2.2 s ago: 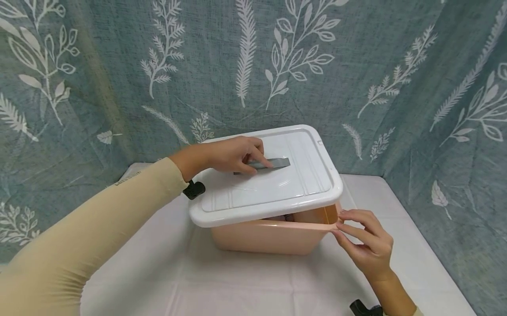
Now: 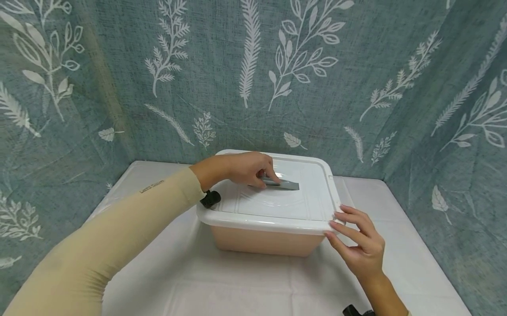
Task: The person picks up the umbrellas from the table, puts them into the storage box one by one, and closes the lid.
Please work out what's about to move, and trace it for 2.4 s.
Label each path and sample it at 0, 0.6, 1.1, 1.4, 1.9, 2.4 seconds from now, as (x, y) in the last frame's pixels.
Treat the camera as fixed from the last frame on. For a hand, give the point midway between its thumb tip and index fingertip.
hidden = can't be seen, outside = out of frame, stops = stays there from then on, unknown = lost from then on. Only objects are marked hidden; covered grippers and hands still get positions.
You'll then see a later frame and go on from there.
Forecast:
left hand: (262, 185) (240, 168) (214, 167) stops

